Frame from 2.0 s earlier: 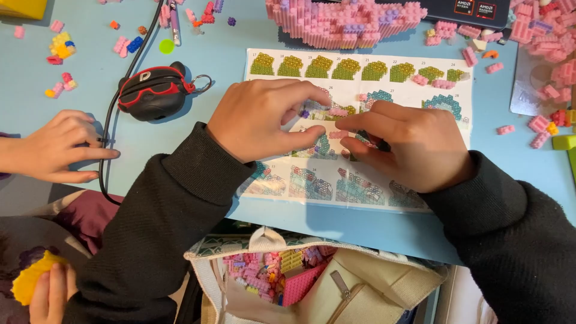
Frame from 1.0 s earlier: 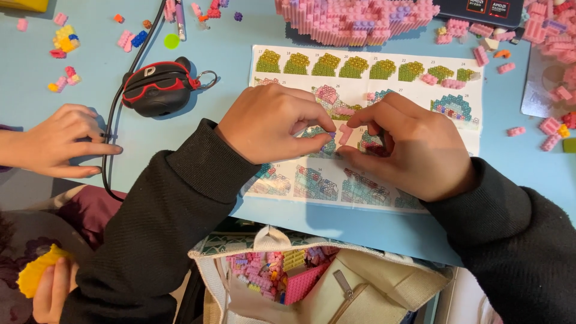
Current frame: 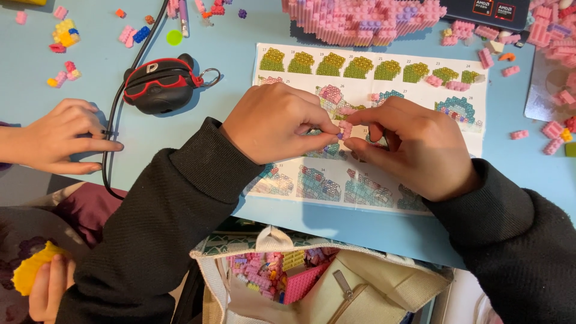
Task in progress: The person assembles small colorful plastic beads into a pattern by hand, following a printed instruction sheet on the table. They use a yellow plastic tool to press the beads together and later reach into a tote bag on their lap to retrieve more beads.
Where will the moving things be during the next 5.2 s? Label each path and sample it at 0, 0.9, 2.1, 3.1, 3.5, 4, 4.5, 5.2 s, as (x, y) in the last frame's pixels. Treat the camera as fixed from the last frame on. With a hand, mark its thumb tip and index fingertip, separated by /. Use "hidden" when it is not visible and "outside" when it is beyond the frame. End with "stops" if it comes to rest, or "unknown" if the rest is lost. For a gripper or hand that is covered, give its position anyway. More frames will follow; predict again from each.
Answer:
tiny purple brick: (340, 136) (340, 138) (338, 137) (342, 135) (345, 134) (344, 137) (346, 138) (360, 115)
small pink brick: (346, 130) (344, 132) (343, 129) (336, 141) (336, 142) (337, 144) (339, 145) (350, 116)
left hand: (334, 133)/(329, 137) (332, 134)/(328, 138) (331, 133)/(328, 134) (321, 120)/(328, 125) (336, 140)/(339, 130) (336, 150)/(338, 132) (336, 150)/(333, 142) (346, 124)/(352, 115)
right hand: (352, 144)/(348, 118) (351, 144)/(349, 122) (349, 136)/(352, 116) (336, 137)/(360, 154) (374, 126)/(356, 115) (362, 140)/(352, 143) (350, 141)/(350, 135) (354, 126)/(363, 111)

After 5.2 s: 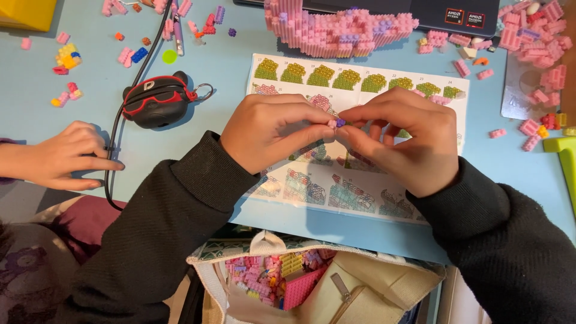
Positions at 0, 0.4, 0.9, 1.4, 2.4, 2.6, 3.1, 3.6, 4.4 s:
tiny purple brick: (340, 122) (337, 131) (335, 135) (330, 123) (317, 119) (318, 126) stops
small pink brick: (332, 124) (329, 132) (329, 134) (324, 123) (310, 124) (313, 131) stops
left hand: (329, 132)/(334, 123) (326, 138)/(329, 129) (324, 138)/(327, 131) (323, 131)/(325, 129) (307, 132)/(314, 112) (308, 137)/(309, 123) stops
right hand: (336, 133)/(344, 119) (338, 139)/(338, 126) (340, 144)/(336, 133) (341, 127)/(333, 117) (340, 136)/(342, 126) (336, 151)/(355, 134) (328, 144)/(329, 121) (331, 145)/(333, 120) (327, 141)/(333, 122)

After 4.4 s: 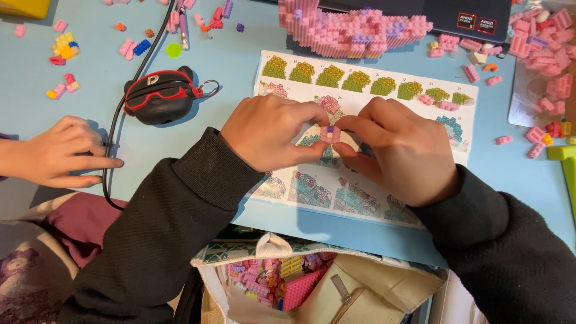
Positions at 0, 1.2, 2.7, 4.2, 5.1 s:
tiny purple brick: (330, 129) hidden (326, 130) (339, 106) (341, 103)
small pink brick: (324, 134) hidden (321, 134) (332, 106) (335, 103)
small pink brick: (337, 135) (334, 131) (331, 136) (347, 107) (350, 105)
left hand: (320, 141)/(320, 123) (325, 143)/(320, 131) (323, 143)/(318, 129) (338, 121)/(338, 110) (340, 115)/(341, 110)
right hand: (337, 142)/(344, 123) (336, 156)/(336, 153) (335, 145)/(332, 134) (349, 120)/(348, 100) (351, 119)/(350, 102)

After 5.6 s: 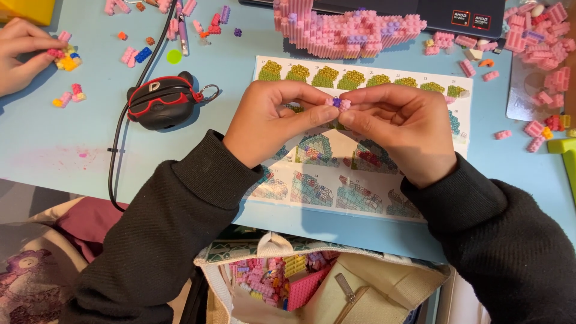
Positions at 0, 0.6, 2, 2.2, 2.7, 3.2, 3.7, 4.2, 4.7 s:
tiny purple brick: (337, 102) (337, 102) (338, 109) (337, 113) (326, 120) (325, 120) stops
small pink brick: (329, 103) (329, 102) (331, 105) (331, 109) (319, 120) (327, 113) (329, 113) (315, 119) (313, 118)
left hand: (334, 114)/(336, 109) (333, 117)/(337, 110) (334, 117)/(338, 116) (335, 120)/(338, 116) (330, 121)/(334, 92) (334, 117)/(330, 124) (328, 108)/(326, 116) (307, 92)/(296, 101) (307, 131)/(327, 106)
right hand: (343, 119)/(346, 100) (353, 108)/(344, 97) (358, 104)/(351, 96) (352, 112)/(347, 104) (356, 113)/(358, 104) (343, 115)/(346, 101) (337, 123)/(344, 108) (358, 119)/(359, 113) (464, 58)/(474, 67)

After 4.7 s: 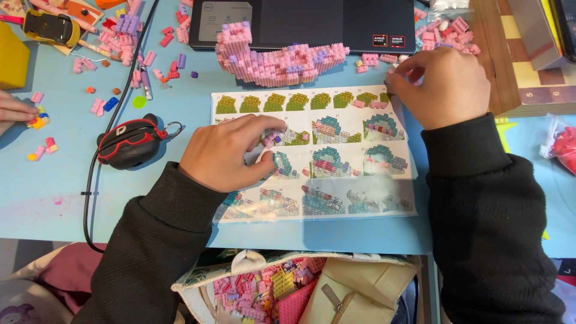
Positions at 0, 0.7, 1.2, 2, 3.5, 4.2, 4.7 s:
tiny purple brick: (277, 139) (284, 150) stops
small pink brick: (269, 140) (280, 156) stops
small pink brick: (392, 79) (342, 121) (303, 153) (407, 76) (418, 97) stops
small pink brick: (379, 105) (379, 105) (379, 105) (379, 105) (293, 155) (294, 154) (392, 105)
left hand: (266, 151)/(280, 128) (280, 159)/(279, 148) (277, 169)/(276, 149) (278, 164)/(278, 151) (279, 166)/(279, 147) (278, 166)/(277, 149) (280, 163)/(279, 152)
right hand: (392, 72)/(403, 79) (305, 155)/(309, 143) (312, 168)/(301, 146) (418, 95)/(411, 75) (300, 166)/(295, 148) (304, 165)/(297, 147) (392, 107)/(409, 89)

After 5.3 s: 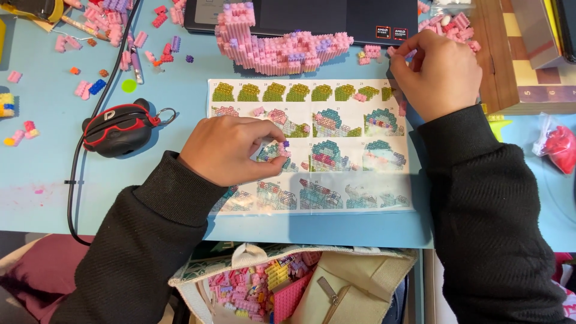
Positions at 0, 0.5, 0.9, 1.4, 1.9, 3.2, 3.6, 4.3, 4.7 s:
small pink brick: (393, 52) (304, 156) (313, 153) (307, 146) (296, 150) (292, 150) (291, 151) stops
right hand: (396, 50)/(404, 60) (313, 152)/(317, 164) (320, 165)/(314, 146) (309, 154)/(298, 140) (303, 162)/(296, 142) (300, 157)/(291, 143) (290, 156)/(296, 153) (297, 155)/(297, 152) (289, 160)/(291, 151)

